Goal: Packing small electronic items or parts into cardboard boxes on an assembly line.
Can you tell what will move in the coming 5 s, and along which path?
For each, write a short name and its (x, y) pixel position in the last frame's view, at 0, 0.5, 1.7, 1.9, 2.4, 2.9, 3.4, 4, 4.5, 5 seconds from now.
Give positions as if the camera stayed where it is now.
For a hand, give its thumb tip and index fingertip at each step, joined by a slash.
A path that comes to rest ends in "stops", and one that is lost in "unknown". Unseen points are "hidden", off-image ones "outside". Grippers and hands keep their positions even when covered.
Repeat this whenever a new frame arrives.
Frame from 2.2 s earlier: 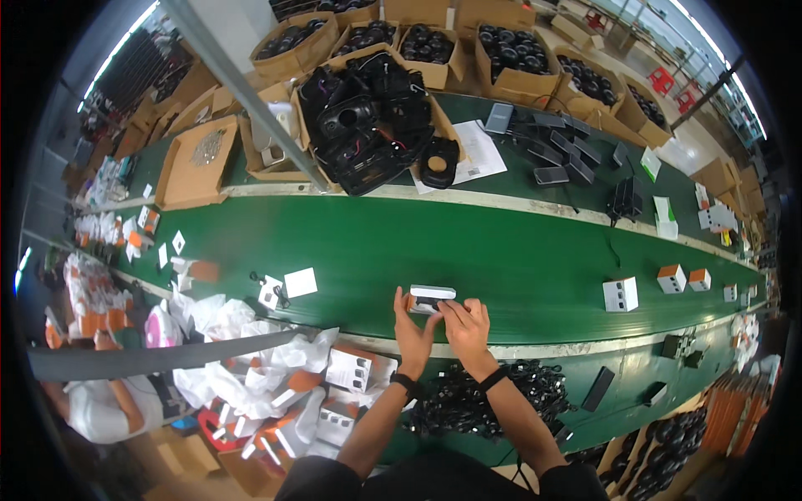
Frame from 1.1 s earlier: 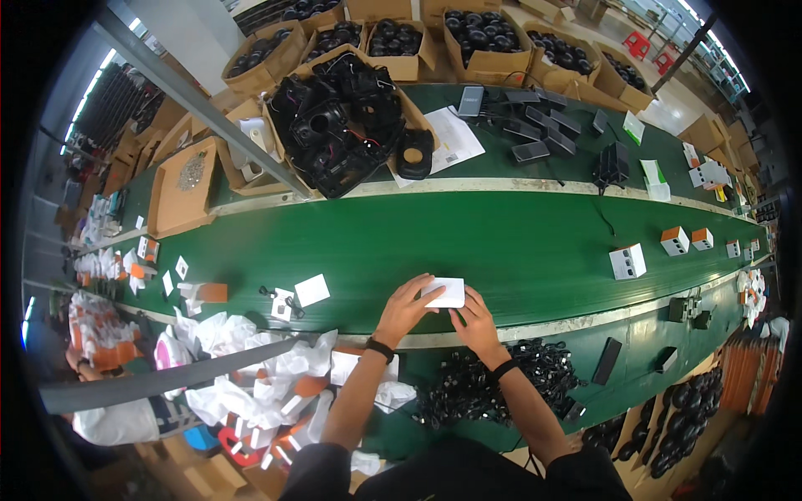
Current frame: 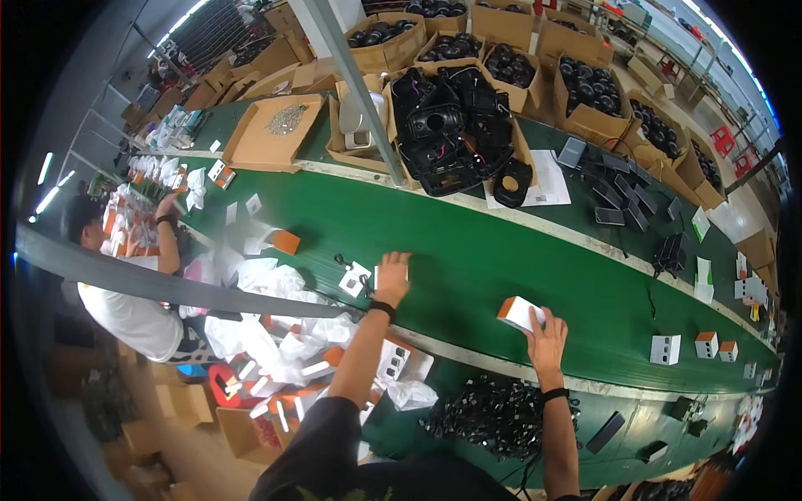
white and orange product box: (521, 314) (628, 337) stops
white and orange product box: (276, 239) (276, 239) (276, 239) (276, 239) (276, 239) (276, 239) (276, 239) (276, 239) (337, 255) (349, 258)
white paper cards: (382, 276) (378, 266) (358, 453) (324, 484) (333, 471) hidden hidden hidden hidden hidden
left hand: (408, 281)/(412, 254) (401, 268)/(386, 267) (378, 400)/(371, 392) (337, 450)/(336, 441) (347, 449)/(351, 455) (340, 448)/(341, 447) (345, 425)/(332, 423) (374, 407)/(357, 400) (376, 269)/(334, 253) (367, 259)/(317, 252)
right hand: (529, 332)/(533, 307) (577, 365)/(596, 350) (594, 433)/(605, 420) (587, 453)/(598, 439) (608, 457)/(614, 442) (599, 484)/(605, 472) (579, 485)/(583, 474) (570, 479)/(574, 470) (501, 373)/(507, 362) (456, 326)/(469, 317)

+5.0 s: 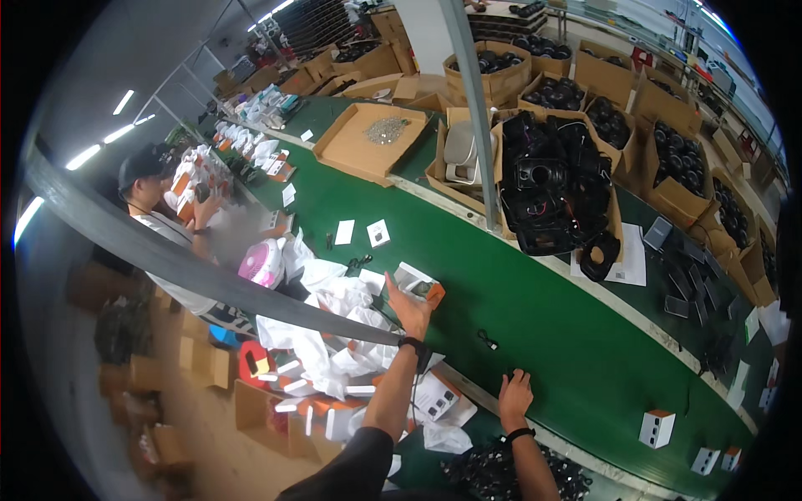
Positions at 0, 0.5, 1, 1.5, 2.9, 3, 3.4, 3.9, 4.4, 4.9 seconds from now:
white and orange product box: (419, 287) (529, 367) (561, 403) (589, 398) (618, 438) (621, 438) (601, 432) (668, 411) stops
white paper cards: (371, 282) (371, 282) (371, 282) (371, 282) (371, 282) (371, 282) (371, 282) (399, 308) (418, 312) (427, 285)
small coiled black cable: hidden (561, 432) (546, 405) (565, 388) hidden hidden hidden hidden hidden hidden
small coiled black cable: (487, 339) (487, 339) (487, 339) (487, 339) (487, 339) (487, 339) (487, 339) (487, 339) (588, 385) (598, 392)
left hand: (436, 292)/(387, 272) (529, 382)/(510, 348) (526, 397)/(526, 389) (552, 388)/(550, 369) (559, 426)/(584, 415) (560, 425)/(584, 416) (571, 431)/(594, 409) (424, 306)/(428, 293) (428, 317)/(435, 303) (442, 281)/(428, 277)
right hand: (503, 377)/(518, 372) (556, 433)/(563, 426) (537, 422)/(543, 416) (564, 401)/(571, 391) (571, 436)/(578, 424) (571, 437)/(578, 426) (572, 432)/(593, 417) (564, 396)/(577, 381) (582, 388)/(589, 384) (600, 395)/(604, 394)

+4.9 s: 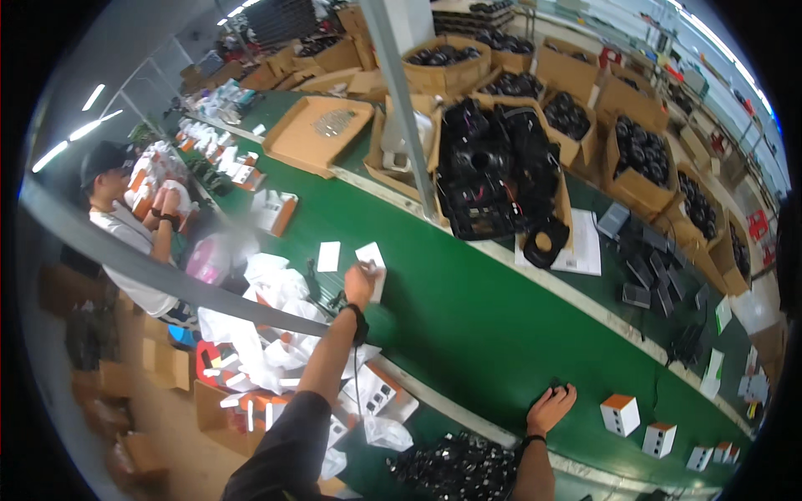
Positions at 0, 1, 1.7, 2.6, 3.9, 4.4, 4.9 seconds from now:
white paper cards: (373, 278) (387, 266) (395, 272) (358, 279) (390, 322) (424, 386) outside
small coiled black cable: (558, 390) (575, 392) (583, 398) (595, 405) (582, 439) outside outside
left hand: (389, 274)/(375, 270) (397, 272)/(370, 279) (406, 275)/(379, 279) (372, 284)/(342, 272) (405, 316)/(384, 302) (450, 351)/(439, 345) (469, 457)/(463, 446)
right hand: (559, 392)/(564, 392) (570, 399)/(575, 398) (579, 403)/(583, 404) (589, 409)/(591, 410) (582, 434)/(585, 433) (580, 499)/(581, 497) outside

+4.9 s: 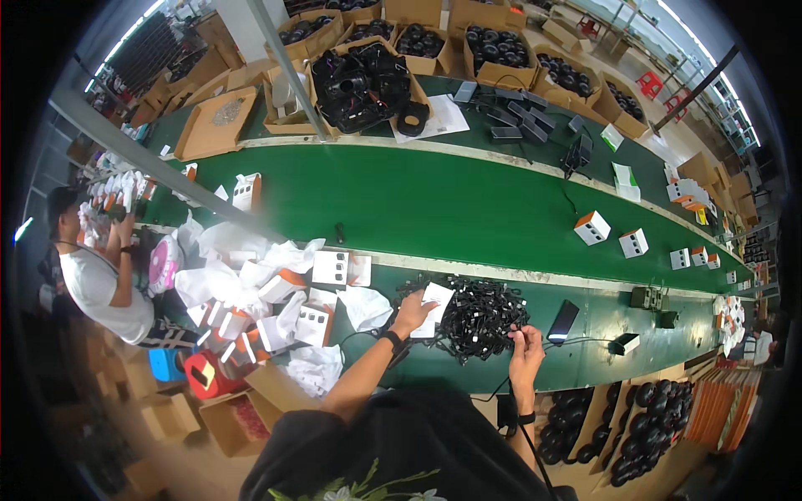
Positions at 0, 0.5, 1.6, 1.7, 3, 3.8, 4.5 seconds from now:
white paper cards: (432, 307) (376, 235) (327, 408) (322, 415) hidden hidden hidden
small coiled black cable: (516, 331) (542, 370) (527, 348) (521, 350) hidden hidden hidden
left hand: (439, 301)/(429, 296) (370, 231)/(360, 229) (325, 409)/(323, 408) (318, 417)/(317, 417) (330, 332)/(311, 339) outside outside
right hand: (523, 334)/(524, 331) (538, 365)/(541, 366) (525, 345)/(529, 342) (520, 346)/(523, 343) (552, 378)/(555, 374) (541, 474)/(540, 476) (545, 426)/(533, 436)

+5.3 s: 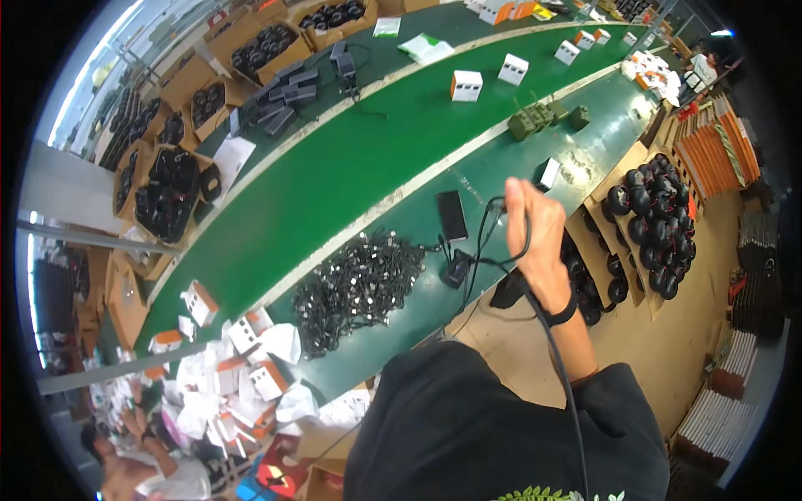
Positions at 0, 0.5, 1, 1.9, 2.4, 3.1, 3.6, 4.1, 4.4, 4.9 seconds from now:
white and orange product box: (199, 302) (199, 302) (199, 302) (199, 302) (199, 302) (248, 275) (295, 257) (309, 254) (313, 248) (313, 244)
small coiled black cable: hidden hidden hidden hidden hidden (359, 215) (276, 237) (268, 249) (281, 248) (285, 242)
long black cable with hub: (457, 268) (411, 258) (480, 239) (501, 233) (474, 263) (485, 252) stops
right hand: (513, 183)/(523, 210) outside/(587, 52) unknown

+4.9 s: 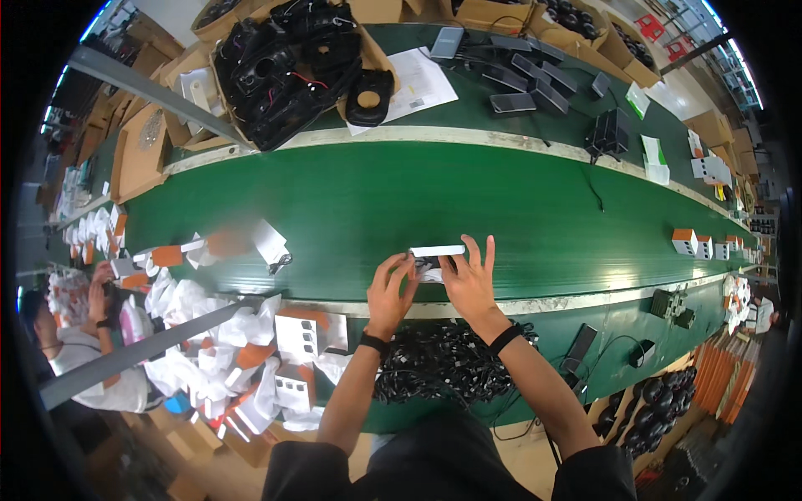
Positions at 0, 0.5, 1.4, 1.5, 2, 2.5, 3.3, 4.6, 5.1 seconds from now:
white and orange product box: (436, 262) (443, 264) (468, 268) (469, 267) (475, 266) (493, 243) (529, 256) stops
white and orange product box: (221, 244) (221, 244) (221, 244) (221, 244) (221, 244) (221, 244) (221, 244) (221, 244) (302, 247)
white paper cards: (269, 242) (269, 242) (269, 242) (269, 242) (269, 242) (317, 231) (316, 463) hidden hidden
left hand: (415, 276)/(413, 261) (433, 277)/(436, 265) (459, 284)/(472, 265) (460, 284)/(473, 266) (461, 284)/(472, 261) (343, 232)/(308, 246) (326, 442)/(319, 442) (369, 423)/(350, 408) (316, 241)/(282, 221)
right hand: (448, 271)/(444, 255) (452, 272)/(449, 253) (482, 286)/(484, 274) (483, 286)/(482, 275) (483, 290)/(482, 261) (500, 266)/(507, 232) (570, 344)/(587, 311) (572, 414)/(567, 403) (405, 277)/(426, 280)

